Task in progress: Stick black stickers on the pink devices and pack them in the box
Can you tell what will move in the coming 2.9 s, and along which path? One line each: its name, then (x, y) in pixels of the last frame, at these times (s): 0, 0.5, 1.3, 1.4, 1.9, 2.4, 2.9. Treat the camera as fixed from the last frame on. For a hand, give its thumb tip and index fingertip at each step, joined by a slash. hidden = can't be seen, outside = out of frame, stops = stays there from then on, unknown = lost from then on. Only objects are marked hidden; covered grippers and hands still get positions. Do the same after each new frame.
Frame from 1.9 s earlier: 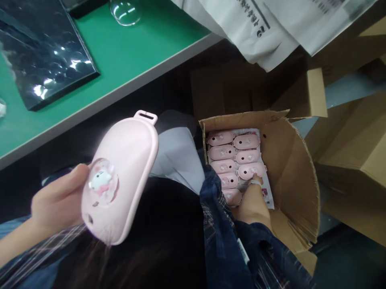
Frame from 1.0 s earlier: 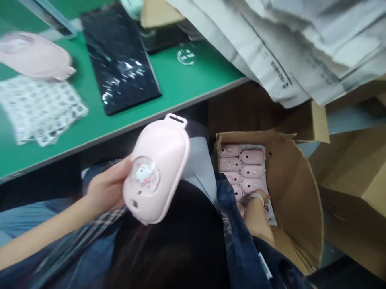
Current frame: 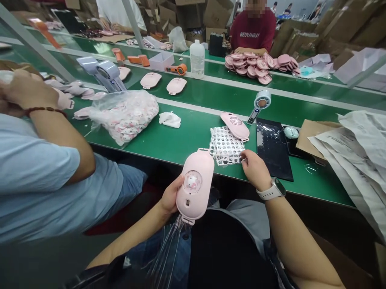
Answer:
pink device: (195, 186) (205, 173) (217, 170) (217, 171) (217, 172) (216, 170) (225, 181)
round black sticker: hidden hidden (221, 191) (221, 192) (220, 193) (220, 193) (226, 207)
left hand: (186, 175)/(196, 175) (194, 166)/(198, 161) (209, 172)/(205, 166) (210, 172)/(206, 167) (210, 172)/(206, 169) (212, 175)/(205, 171) (216, 181)/(213, 176)
right hand: (244, 162)/(239, 158) (244, 161)/(238, 156) (223, 190)/(233, 187) (222, 190)/(232, 188) (220, 191)/(229, 191) (222, 190)/(227, 193) (233, 194)/(237, 172)

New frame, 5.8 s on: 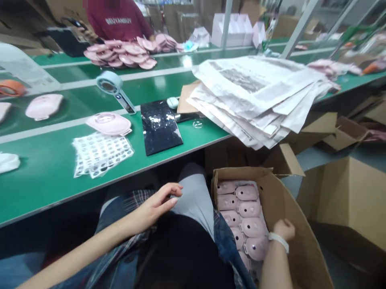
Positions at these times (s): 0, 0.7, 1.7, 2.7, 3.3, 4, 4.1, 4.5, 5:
newspaper sheet: (256, 80) (245, 73) hidden (249, 219) (253, 225) (250, 216) (251, 216) (249, 220) (248, 218)
left hand: (179, 197)/(182, 197) (153, 203)/(158, 201) (163, 205)/(167, 203) (174, 202)/(175, 199) (170, 201)/(170, 200) (175, 195)/(171, 197) stops
right hand: (273, 200)/(274, 200) (255, 110)/(261, 107) unknown

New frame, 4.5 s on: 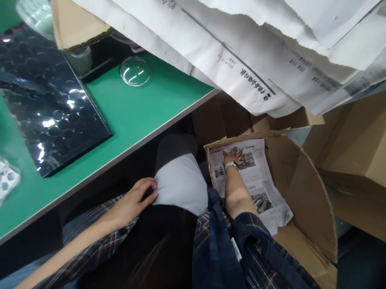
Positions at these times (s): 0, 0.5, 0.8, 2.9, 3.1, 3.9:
left hand: (157, 193)/(155, 191) (157, 193)/(154, 191) (155, 189)/(152, 189) (160, 192)/(157, 192) (157, 193)/(157, 191) outside
right hand: (224, 152)/(235, 148) (215, 157)/(226, 151) (240, 173)/(250, 167) (238, 181)/(244, 179) (230, 164)/(237, 160) unknown

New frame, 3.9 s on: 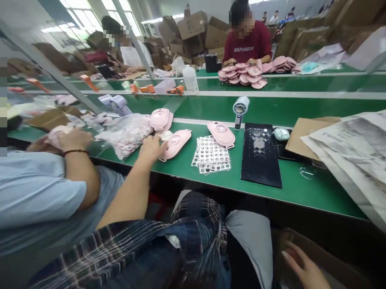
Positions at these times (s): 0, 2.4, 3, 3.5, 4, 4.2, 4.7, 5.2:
pink device: (176, 144) (157, 140) (165, 163) (161, 160) (161, 159) (162, 159) (167, 169) (168, 180)
left hand: (170, 140)/(168, 139) (166, 138)/(149, 144) (154, 164)/(162, 164) (151, 166)/(159, 164) (154, 172)/(157, 165) (156, 173)/(157, 164) (154, 173)/(171, 162) (158, 181)/(177, 169)

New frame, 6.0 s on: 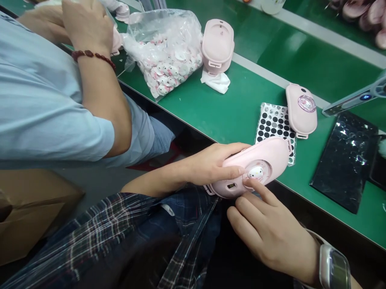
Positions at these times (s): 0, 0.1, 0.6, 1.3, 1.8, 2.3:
pink device: (252, 168) (252, 167) (252, 165) (257, 153) (255, 148) (256, 147)
round black sticker: hidden hidden hidden (271, 185) (252, 178) (251, 177)
left hand: (255, 176)/(258, 152) (255, 176)/(258, 152) (255, 174)/(258, 150) (251, 169)/(251, 138) (251, 165)/(242, 133) (252, 169)/(244, 134)
right hand: (239, 217)/(227, 216) (238, 216)/(227, 216) (237, 208)/(227, 209) (269, 188)/(289, 196) (258, 179)/(271, 186) (256, 176)/(265, 182)

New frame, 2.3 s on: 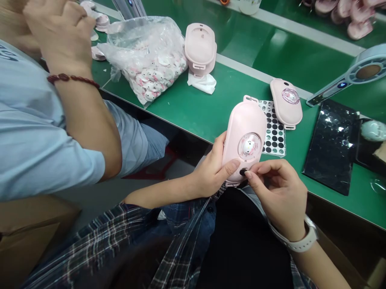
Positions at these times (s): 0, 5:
pink device: (201, 44) (213, 157)
left hand: (242, 164)/(233, 130) (202, 176)/(203, 146)

